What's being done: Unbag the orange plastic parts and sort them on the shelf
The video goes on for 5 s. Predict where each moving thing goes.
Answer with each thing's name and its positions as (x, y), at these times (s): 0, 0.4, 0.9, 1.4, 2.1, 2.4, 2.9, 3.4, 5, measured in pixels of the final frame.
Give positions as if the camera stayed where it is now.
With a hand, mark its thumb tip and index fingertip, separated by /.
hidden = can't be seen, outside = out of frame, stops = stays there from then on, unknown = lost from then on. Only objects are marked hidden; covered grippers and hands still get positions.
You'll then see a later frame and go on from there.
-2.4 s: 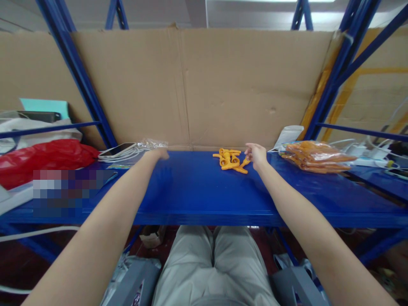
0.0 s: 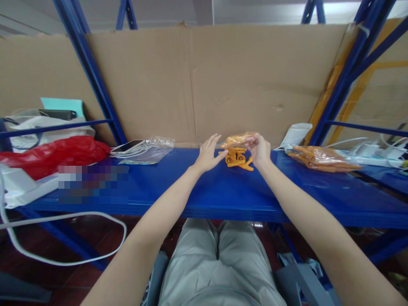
clear plastic parts bag with colorful header: (238, 141) (215, 156) (205, 156) (208, 159) (211, 161) (211, 162) (213, 164) (219, 168) (220, 154)
left hand: (226, 152)/(222, 137) (216, 161)/(220, 152) (205, 160)/(209, 155) (210, 165)/(212, 158) (215, 168)/(215, 161) (219, 167)/(217, 162) (222, 166)/(218, 163) (232, 163)/(227, 161) unknown
right hand: (254, 132)/(252, 137) (224, 154)/(223, 161) (228, 163)/(222, 162) (229, 161)/(224, 158) (221, 161)/(221, 158) (223, 160)/(221, 157) (236, 150)/(237, 153) (241, 153)/(243, 150) (232, 153)/(227, 150)

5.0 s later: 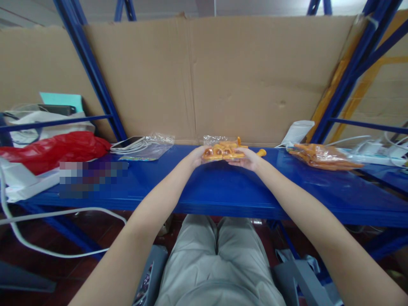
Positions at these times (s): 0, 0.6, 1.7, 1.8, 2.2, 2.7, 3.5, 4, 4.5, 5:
clear plastic parts bag with colorful header: (220, 150) (222, 147) (222, 129) (222, 131) (222, 125) (222, 112) (224, 150) (219, 155) (220, 156) (224, 159)
right hand: (232, 150)/(227, 147) (232, 144)/(226, 151) (227, 108)/(227, 115) (227, 107)/(227, 115) (226, 104)/(225, 115) (210, 157)/(209, 157) (250, 129)/(239, 135) (234, 149)/(234, 144) (238, 144)/(238, 143) (241, 139)/(242, 141)

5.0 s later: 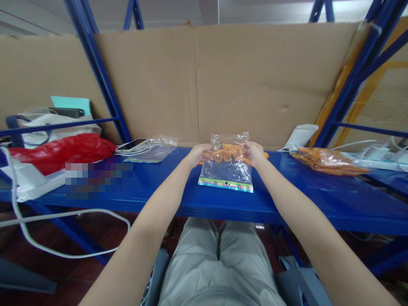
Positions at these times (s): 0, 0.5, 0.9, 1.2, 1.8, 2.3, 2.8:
clear plastic parts bag with colorful header: (227, 162) (222, 163) (222, 163) (224, 161) (229, 159) (229, 160) (232, 155)
left hand: (212, 147)/(212, 147) (209, 144)/(208, 148) (205, 147)/(207, 151) (206, 146)/(204, 144) (213, 147)/(212, 139) (214, 150)/(211, 139) (209, 145)/(206, 134)
right hand: (244, 142)/(245, 144) (237, 142)/(239, 146) (235, 144)/(239, 148) (238, 142)/(242, 148) (244, 142)/(245, 146) unknown

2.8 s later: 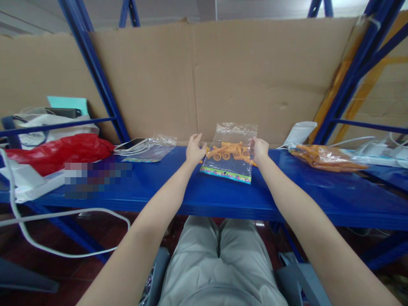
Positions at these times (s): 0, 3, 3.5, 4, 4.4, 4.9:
clear plastic parts bag with colorful header: (231, 153) hidden (155, 148) stops

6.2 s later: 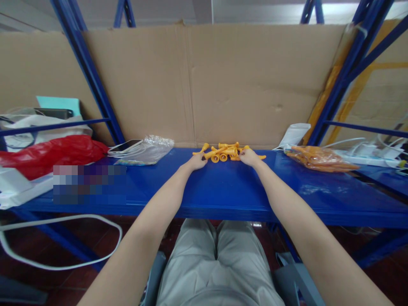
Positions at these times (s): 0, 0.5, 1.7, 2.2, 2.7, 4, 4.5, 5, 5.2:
clear plastic parts bag with colorful header: (320, 156) (320, 156) (314, 156) (314, 142) (249, 141) (229, 167) (222, 162) (221, 153) (227, 150)
left hand: (205, 161)/(208, 157) (205, 155)/(206, 153) (214, 162)/(217, 155) (213, 159)/(215, 150) (224, 147)/(227, 147) (215, 148)/(216, 143) (209, 147)/(204, 139) (213, 143)/(214, 143) (219, 146)/(218, 143)
right hand: (240, 159)/(240, 159) (267, 139)/(266, 135) (314, 156)/(322, 154) (331, 136)/(325, 135) (270, 122)/(271, 123) unknown

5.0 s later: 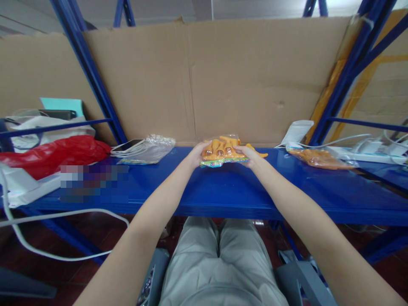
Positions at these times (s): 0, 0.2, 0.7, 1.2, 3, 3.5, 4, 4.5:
clear plastic parts bag with colorful header: (222, 151) (228, 148) (224, 146) (225, 145) (229, 138) (225, 141) (226, 141) (230, 144)
left hand: (214, 142)/(215, 141) (220, 145)/(220, 141) (211, 147)/(211, 137) (211, 149)/(217, 144) (221, 152)/(229, 142) (214, 138)/(212, 135) (216, 141)/(214, 139) (217, 145)/(212, 143)
right hand: (232, 149)/(227, 145) (238, 143)/(234, 140) (230, 144)/(226, 146) (236, 145)/(231, 145) (238, 137)/(237, 136) unknown

